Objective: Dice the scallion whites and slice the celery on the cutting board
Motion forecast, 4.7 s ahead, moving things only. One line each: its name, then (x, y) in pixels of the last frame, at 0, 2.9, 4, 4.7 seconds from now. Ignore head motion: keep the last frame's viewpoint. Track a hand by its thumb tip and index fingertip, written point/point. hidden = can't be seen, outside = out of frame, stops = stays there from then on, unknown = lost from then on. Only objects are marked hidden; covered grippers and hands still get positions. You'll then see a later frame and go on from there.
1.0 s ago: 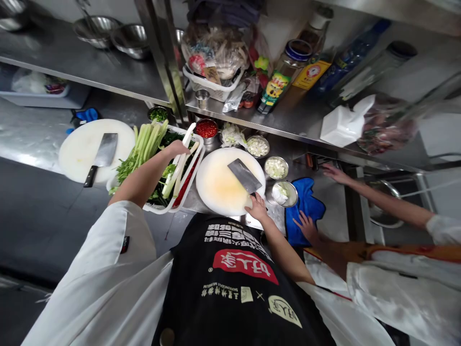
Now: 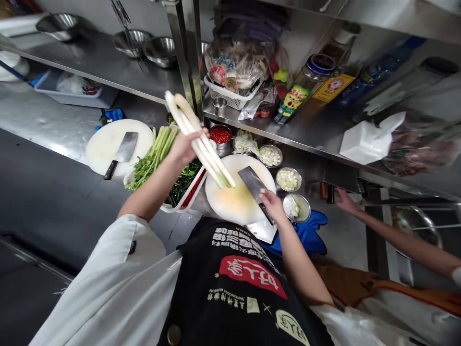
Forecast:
loose bunch of celery: (151, 157) hidden (138, 140) (254, 180)
right hand: (258, 195)/(259, 191) (249, 217)/(250, 214) (247, 215)/(249, 211) (247, 196)/(257, 177)

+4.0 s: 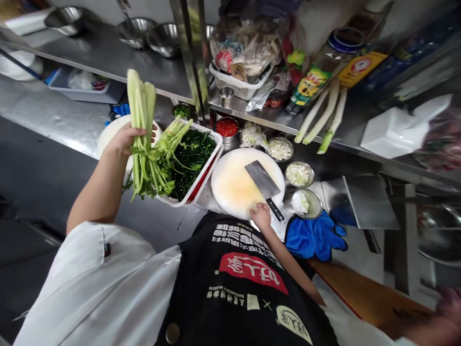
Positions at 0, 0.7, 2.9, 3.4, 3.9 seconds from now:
loose bunch of celery: (143, 135) (261, 175) (278, 193) (279, 195) (278, 197)
celery bunch tied with a red band: (169, 146) (169, 146) (159, 136) (166, 145) (171, 151)
left hand: (150, 135)/(155, 129) (266, 171)/(258, 156) (171, 139)/(169, 135) unknown
right hand: (253, 210)/(255, 206) (253, 192)/(264, 173) (272, 207)/(275, 196) (272, 209)/(275, 193) (272, 211)/(275, 199)

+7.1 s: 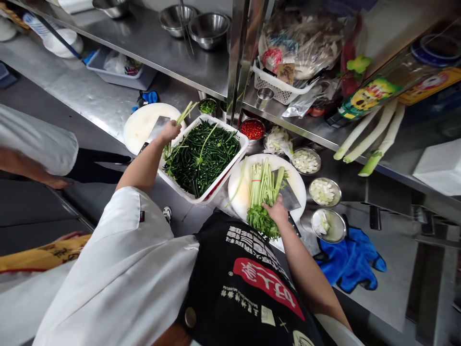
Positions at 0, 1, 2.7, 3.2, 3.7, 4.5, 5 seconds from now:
celery bunch tied with a red band: (256, 190) (256, 190) (256, 190) (256, 190) (256, 190) (250, 179) (244, 170)
few thin celery stalks: hidden (182, 141) (309, 199) (313, 198) (321, 206) hidden hidden

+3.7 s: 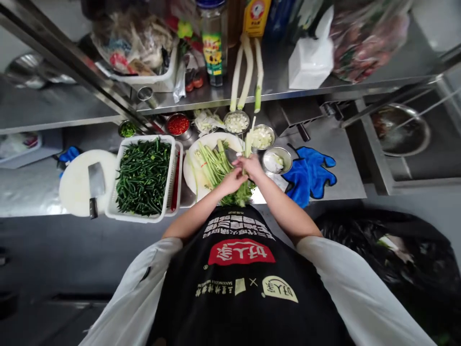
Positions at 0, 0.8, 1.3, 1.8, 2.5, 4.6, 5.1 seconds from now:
loose bunch of celery: (222, 171) (222, 173) (221, 171) (222, 171) (217, 173) (215, 175) (210, 175)
celery bunch tied with a red band: (208, 170) (190, 170) (174, 170) (120, 181) (126, 184) stops
right hand: (234, 156)/(236, 159) (222, 169)/(229, 163) (223, 168)/(230, 162) (227, 158)/(228, 155) (217, 171)/(225, 161) (215, 174)/(222, 166) (209, 181)/(213, 165)

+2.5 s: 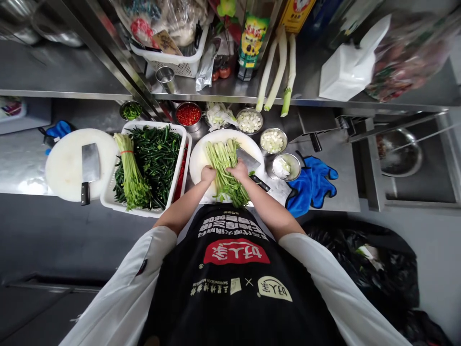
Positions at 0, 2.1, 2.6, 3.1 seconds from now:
right hand: (227, 170)/(236, 160) (224, 173)/(231, 164) (217, 179)/(223, 162) (226, 188)/(235, 167)

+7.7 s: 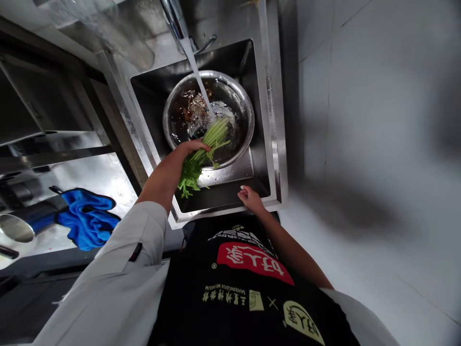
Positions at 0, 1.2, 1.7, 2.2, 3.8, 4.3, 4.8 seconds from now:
loose bunch of celery: (203, 154) (201, 156) (184, 158) hidden hidden (189, 223) (217, 223)
left hand: (213, 150)/(211, 145) (210, 162)/(204, 147) (191, 164)/(192, 156) unknown
right hand: (238, 194)/(239, 188) (236, 194)/(236, 188) (235, 193)/(235, 187) (208, 164)/(208, 168) unknown

